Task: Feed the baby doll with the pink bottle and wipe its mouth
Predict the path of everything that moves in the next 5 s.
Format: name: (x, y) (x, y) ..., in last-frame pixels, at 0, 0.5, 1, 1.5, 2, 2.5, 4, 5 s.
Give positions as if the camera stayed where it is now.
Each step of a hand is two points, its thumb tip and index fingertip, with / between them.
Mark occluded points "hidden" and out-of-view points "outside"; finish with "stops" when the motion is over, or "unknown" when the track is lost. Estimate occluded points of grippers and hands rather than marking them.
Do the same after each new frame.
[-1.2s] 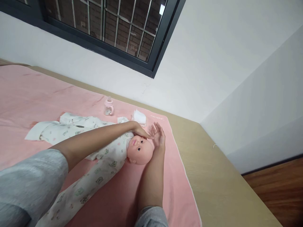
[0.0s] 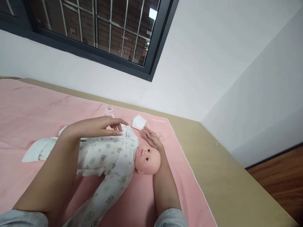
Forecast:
white wipe: (139, 122) (139, 122) (139, 122) (150, 128) (146, 131) (143, 139) (136, 152) hidden
left hand: (120, 134)/(128, 127) (118, 134)/(127, 126) (121, 137)/(129, 129) (120, 136)/(128, 128) (139, 133)/(142, 115) (137, 141)/(139, 141) (132, 150)/(128, 150) unknown
right hand: (147, 134)/(145, 127) (146, 135)/(142, 131) (147, 132)/(143, 128) (154, 127)/(157, 127) (146, 127)/(147, 120) (145, 127)/(147, 116) (143, 134)/(143, 132) (145, 136)/(144, 134)

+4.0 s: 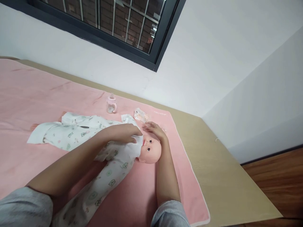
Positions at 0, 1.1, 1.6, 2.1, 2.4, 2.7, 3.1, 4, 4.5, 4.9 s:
white wipe: (138, 143) hidden (140, 137) (140, 143) (140, 140) (140, 137) (139, 143) (138, 137) (142, 127) (138, 121)
right hand: (146, 126)/(145, 123) (147, 127)/(147, 125) (148, 127)/(147, 125) (148, 127)/(147, 125) (148, 128)/(147, 125) (148, 127)/(147, 125) (147, 127)/(147, 125) (148, 127)/(147, 125) (151, 124)/(150, 121) (138, 123)/(142, 117)

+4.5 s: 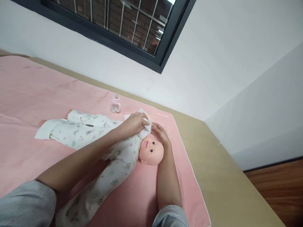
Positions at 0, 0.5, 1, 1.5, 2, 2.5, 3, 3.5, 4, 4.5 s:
white wipe: (145, 129) (142, 122) (142, 123) (151, 121) (144, 113) stops
left hand: (142, 125)/(145, 130) (136, 119)/(142, 121) (131, 116)/(141, 117) (114, 105)/(125, 105) (110, 102)/(121, 101) (107, 105)/(118, 107) (99, 107)/(101, 105) (103, 110)/(105, 107) (112, 101)/(111, 95) (118, 103)/(112, 92)
right hand: (154, 126)/(153, 122) (142, 124)/(146, 119) (144, 123)/(145, 114) (155, 118)/(151, 116) (148, 114)/(146, 109) (152, 115)/(152, 110) (159, 124)/(160, 120) (158, 127)/(159, 124) (161, 127)/(161, 124) (166, 131)/(173, 128)

